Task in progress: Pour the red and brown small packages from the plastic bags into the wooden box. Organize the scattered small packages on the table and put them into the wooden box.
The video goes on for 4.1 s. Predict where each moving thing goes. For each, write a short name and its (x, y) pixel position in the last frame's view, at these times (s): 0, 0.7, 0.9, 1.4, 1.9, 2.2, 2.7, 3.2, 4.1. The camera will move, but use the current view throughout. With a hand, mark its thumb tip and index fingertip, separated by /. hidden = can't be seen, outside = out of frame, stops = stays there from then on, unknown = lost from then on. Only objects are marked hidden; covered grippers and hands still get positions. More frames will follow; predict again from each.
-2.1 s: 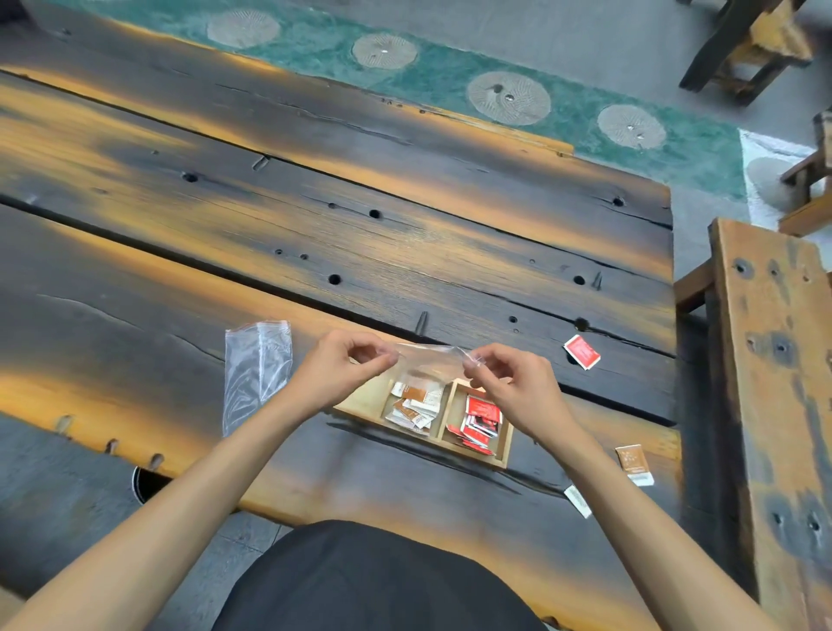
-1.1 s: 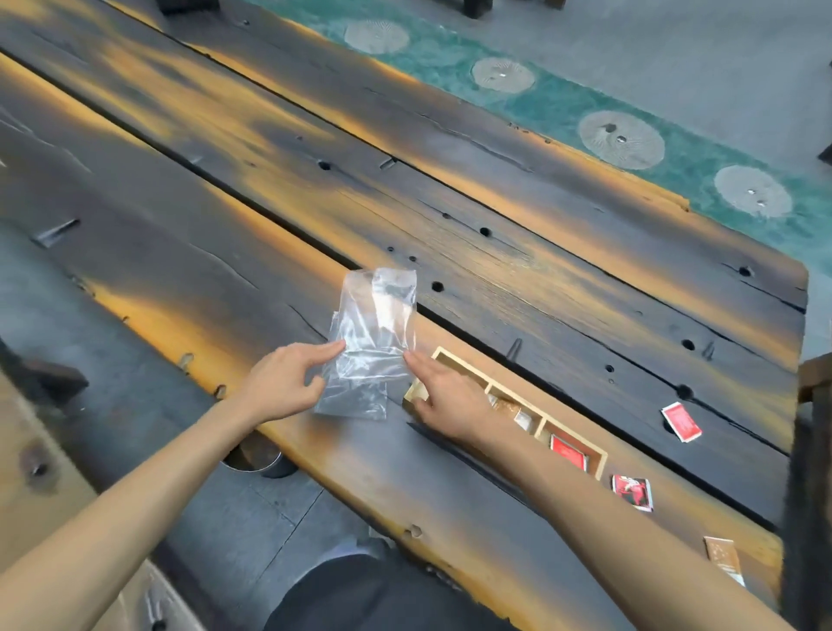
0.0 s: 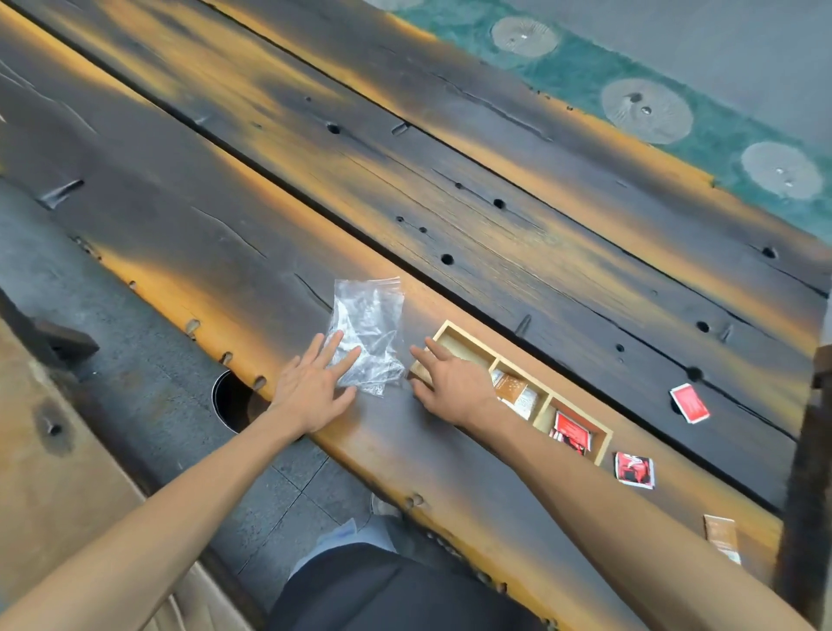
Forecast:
small red packet: (689, 403) (689, 403) (689, 403) (689, 403) (695, 412) (691, 408) (653, 398) (567, 415) (557, 422)
small red and black packet: (634, 470) (634, 470) (634, 470) (634, 470) (631, 466) (631, 467) (637, 480) (621, 472) (581, 446)
left hand: (356, 384)/(357, 346) (557, 410)/(565, 363) (616, 423)/(627, 377) (648, 412)/(679, 386) (696, 399)/(707, 400) (691, 398)/(705, 399) (656, 396)/(656, 400) (588, 419)/(579, 411) (567, 458)/(554, 458)
right hand: (415, 377)/(413, 345) (623, 450)/(633, 415) (677, 478)/(682, 447) (656, 494)/(661, 451) (646, 479)/(639, 449) (644, 477)/(644, 457) (653, 487)/(646, 472) (639, 480)/(638, 464) (585, 473)/(579, 459)

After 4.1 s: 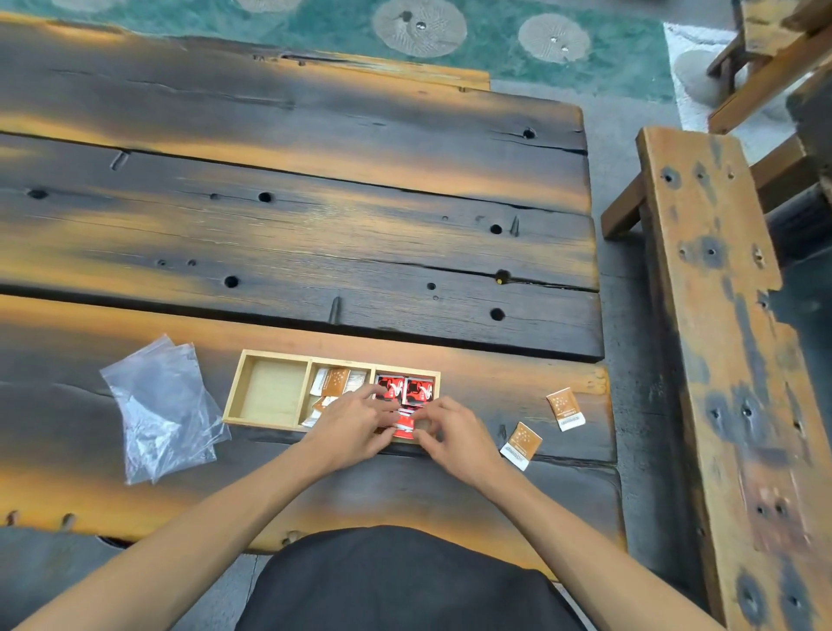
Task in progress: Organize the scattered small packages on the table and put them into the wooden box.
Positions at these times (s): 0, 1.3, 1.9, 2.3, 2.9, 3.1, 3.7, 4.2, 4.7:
left hand: (393, 427)/(391, 428) (390, 466)/(396, 416) (408, 465)/(415, 414) (434, 444)/(428, 388) (426, 479)/(424, 421) (420, 477)/(419, 419) (521, 459)/(520, 402) (542, 451)/(520, 421) (519, 453)/(516, 447)
right hand: (415, 430)/(412, 418) (408, 460)/(408, 416) (432, 459)/(428, 420) (475, 470)/(469, 431) (450, 467)/(441, 424) (443, 465)/(433, 419) (553, 455)/(554, 413) (560, 411)/(579, 393) (561, 417)/(564, 393)

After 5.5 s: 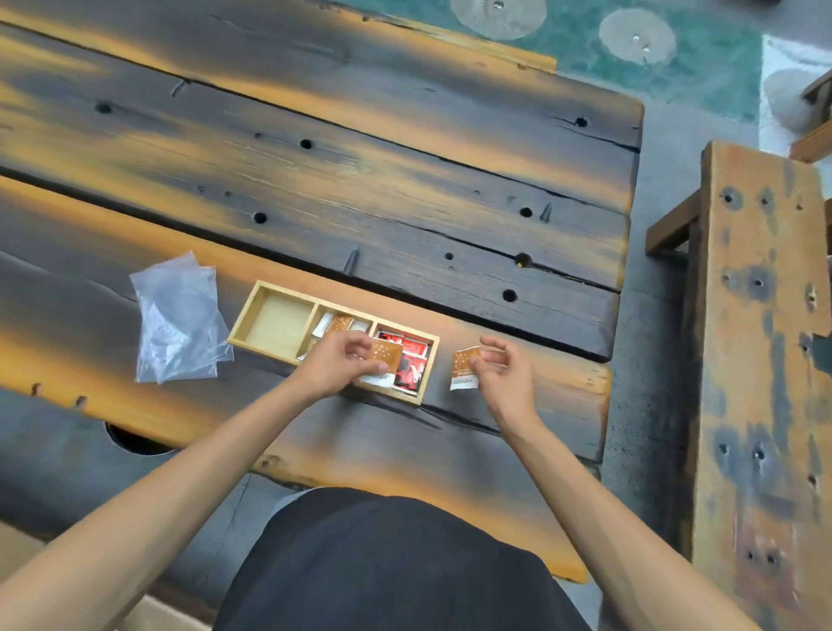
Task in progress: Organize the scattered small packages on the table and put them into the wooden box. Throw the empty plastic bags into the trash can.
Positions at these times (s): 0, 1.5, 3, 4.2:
clear plastic zip bag: (178, 319) (178, 319) (178, 319) (159, 339)
clear plastic zip bag: (185, 325) (185, 325) (185, 325) (160, 346)
small brown and white packet: (381, 362) (313, 324) (313, 324) hidden
small brown and white packet: (467, 367) (336, 327) (336, 327) hidden
left hand: (388, 371)/(374, 356) (293, 377)/(296, 370) (290, 373)/(307, 326) (125, 339)/(142, 349)
right hand: (475, 358)/(482, 342) (318, 383)/(329, 373) (297, 366)/(320, 328) (181, 330)/(182, 330)

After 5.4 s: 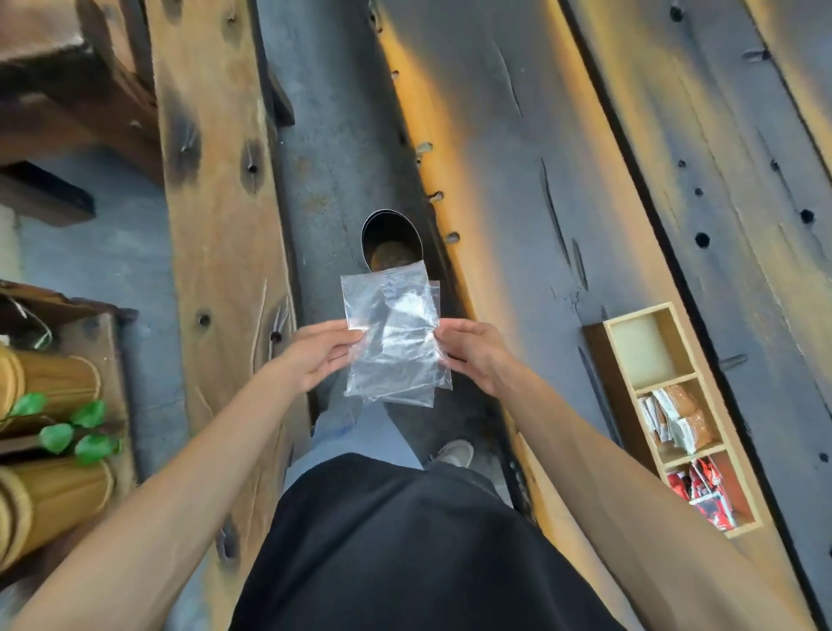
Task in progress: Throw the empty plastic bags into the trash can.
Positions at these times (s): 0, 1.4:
clear plastic zip bag: (391, 330) (389, 257)
clear plastic zip bag: (399, 342) (393, 263)
left hand: (363, 338)/(359, 327) (370, 261)/(370, 257)
right hand: (436, 333)/(435, 327) (418, 253)/(413, 249)

